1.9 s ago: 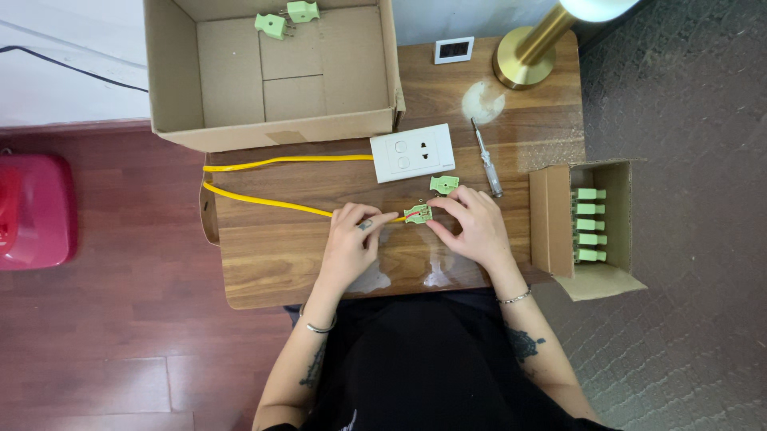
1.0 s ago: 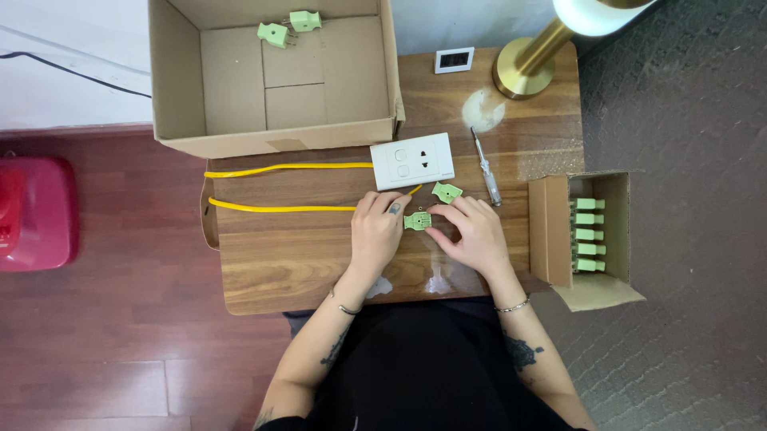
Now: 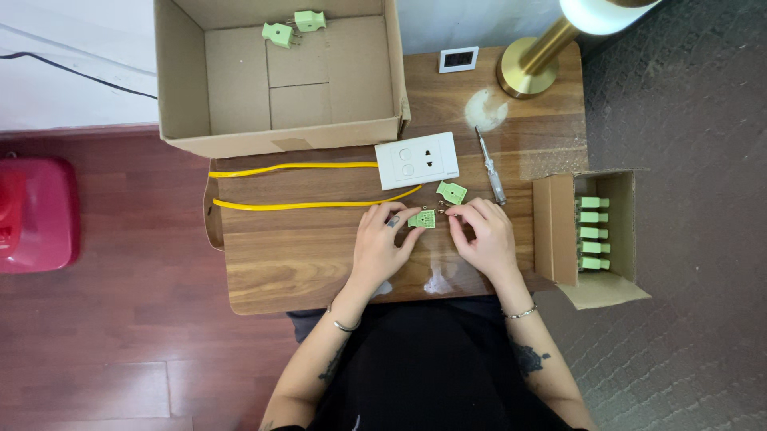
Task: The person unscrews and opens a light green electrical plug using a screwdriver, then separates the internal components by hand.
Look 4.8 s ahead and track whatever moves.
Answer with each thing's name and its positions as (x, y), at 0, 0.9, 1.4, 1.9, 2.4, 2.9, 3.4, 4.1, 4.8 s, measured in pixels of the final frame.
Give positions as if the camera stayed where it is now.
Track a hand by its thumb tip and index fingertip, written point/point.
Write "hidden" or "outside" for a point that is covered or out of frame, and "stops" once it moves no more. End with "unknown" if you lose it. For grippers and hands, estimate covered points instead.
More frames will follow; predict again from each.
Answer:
right hand: (449, 218)/(448, 215) (441, 220)/(439, 220) (439, 224)/(438, 222) (438, 225)/(435, 223) (437, 224)/(436, 222) (450, 214)/(451, 212) (452, 209)/(451, 207) (443, 214)/(442, 214) (433, 219)/(433, 216)

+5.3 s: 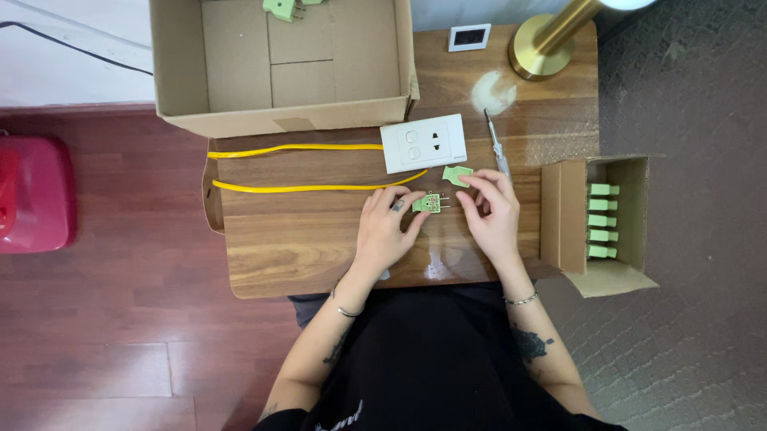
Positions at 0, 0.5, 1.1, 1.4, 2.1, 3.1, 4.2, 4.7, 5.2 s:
light green plug cover: (458, 175) (454, 178) (457, 179) (456, 180) (427, 205) stops
left hand: (426, 213)/(423, 195) (428, 212)/(424, 195) (428, 212)/(423, 195) (427, 213)/(423, 195) (421, 220)/(423, 182) (427, 215)/(420, 204) (419, 218)/(431, 197) (393, 213)/(404, 205) (399, 207)/(399, 199)
right hand: (461, 191)/(461, 179) (458, 190)/(459, 176) (465, 185)/(465, 169) (458, 191)/(466, 172) (432, 213)/(431, 194) (430, 218)/(430, 201) (433, 212)/(437, 196) stops

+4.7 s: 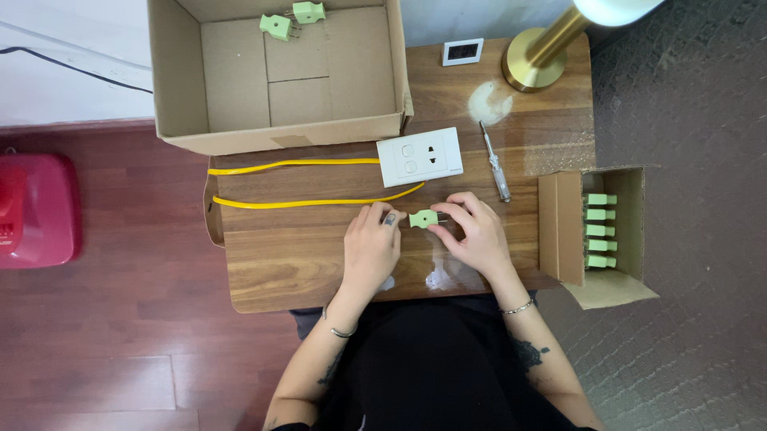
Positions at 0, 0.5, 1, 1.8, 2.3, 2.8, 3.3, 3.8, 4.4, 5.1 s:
light green plug body with metal prongs: (424, 219) (424, 219) (423, 219) (430, 217) (430, 216) (429, 217) (430, 222) (425, 209) stops
left hand: (391, 227)/(401, 219) (397, 221)/(396, 213) (397, 216)/(398, 212) (421, 220)/(424, 219) (422, 224)/(425, 218) (420, 228)/(422, 221) (412, 228)/(422, 222) (421, 223)/(422, 208) (420, 215)/(418, 203) (419, 216)/(418, 205)
right hand: (430, 224)/(434, 208) (430, 223)/(432, 208) (431, 223)/(433, 207) (431, 225)/(433, 208) (431, 224)/(434, 207) (430, 226)/(431, 204) (428, 231)/(433, 211) (458, 206)/(449, 194) (437, 210)/(437, 209) (437, 210)/(438, 212)

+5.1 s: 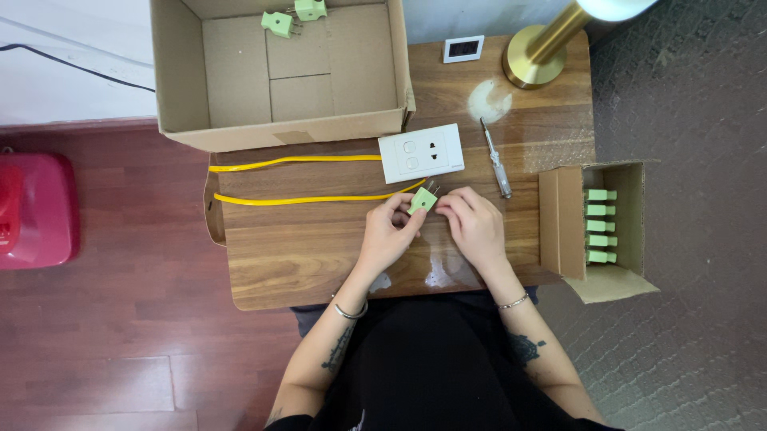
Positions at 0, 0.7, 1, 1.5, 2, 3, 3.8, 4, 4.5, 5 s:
clear-handled screwdriver: (495, 158) (495, 158) (495, 158) (495, 158) (495, 158) (495, 158) (504, 183) (508, 203) (467, 227) (463, 224)
right hand: (439, 205)/(440, 207) (427, 203)/(428, 205) (428, 204)/(430, 206) (441, 200)/(441, 197) (430, 213)/(430, 211) (473, 191)/(468, 183) (507, 191)/(514, 186) (513, 212)/(517, 206) (475, 236)/(473, 230) (471, 236)/(471, 228)

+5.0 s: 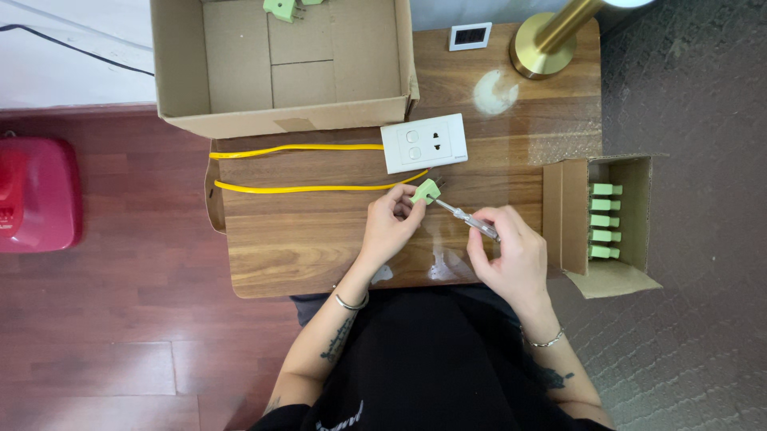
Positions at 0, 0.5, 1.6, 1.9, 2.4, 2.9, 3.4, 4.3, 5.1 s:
right hand: (473, 228)/(473, 221) (475, 222)/(475, 207) (471, 221)/(474, 206) (463, 224)/(466, 206) (471, 219)/(475, 203) (472, 218)/(475, 202) (477, 222)/(479, 213) (473, 216)/(474, 203) (469, 217)/(477, 215)

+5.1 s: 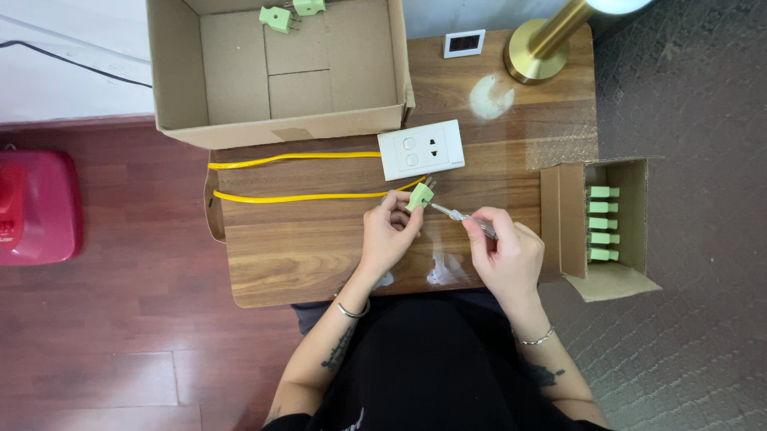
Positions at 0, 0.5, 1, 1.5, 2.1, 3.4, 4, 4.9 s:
right hand: (467, 223)/(475, 221) (467, 228)/(474, 225) (462, 231)/(474, 222) (466, 228)/(476, 229) (461, 228)/(476, 226) (459, 228)/(475, 234) (466, 235)/(468, 228) (452, 232)/(463, 232)

